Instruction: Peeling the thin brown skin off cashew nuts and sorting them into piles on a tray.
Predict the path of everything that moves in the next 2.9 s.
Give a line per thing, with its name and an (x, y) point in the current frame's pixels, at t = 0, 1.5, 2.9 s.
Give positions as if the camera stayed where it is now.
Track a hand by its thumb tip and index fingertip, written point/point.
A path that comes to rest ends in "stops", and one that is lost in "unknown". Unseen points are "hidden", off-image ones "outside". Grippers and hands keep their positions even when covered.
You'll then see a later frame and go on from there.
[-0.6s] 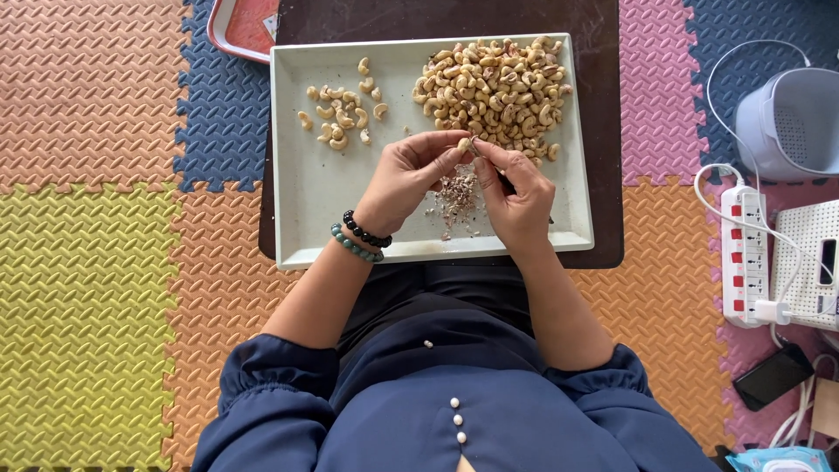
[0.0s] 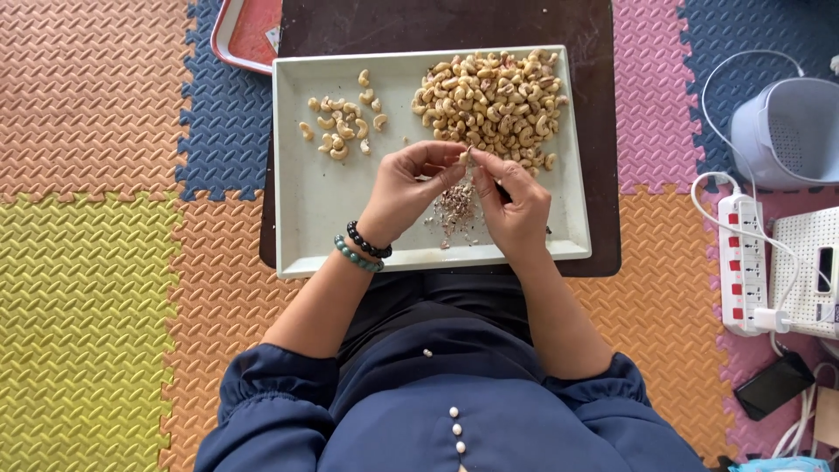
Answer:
left hand: (470, 169)/(464, 146) (455, 168)/(459, 142) (436, 133)/(436, 125)
right hand: (475, 168)/(471, 152) (466, 174)/(466, 162) (482, 164)/(494, 142)

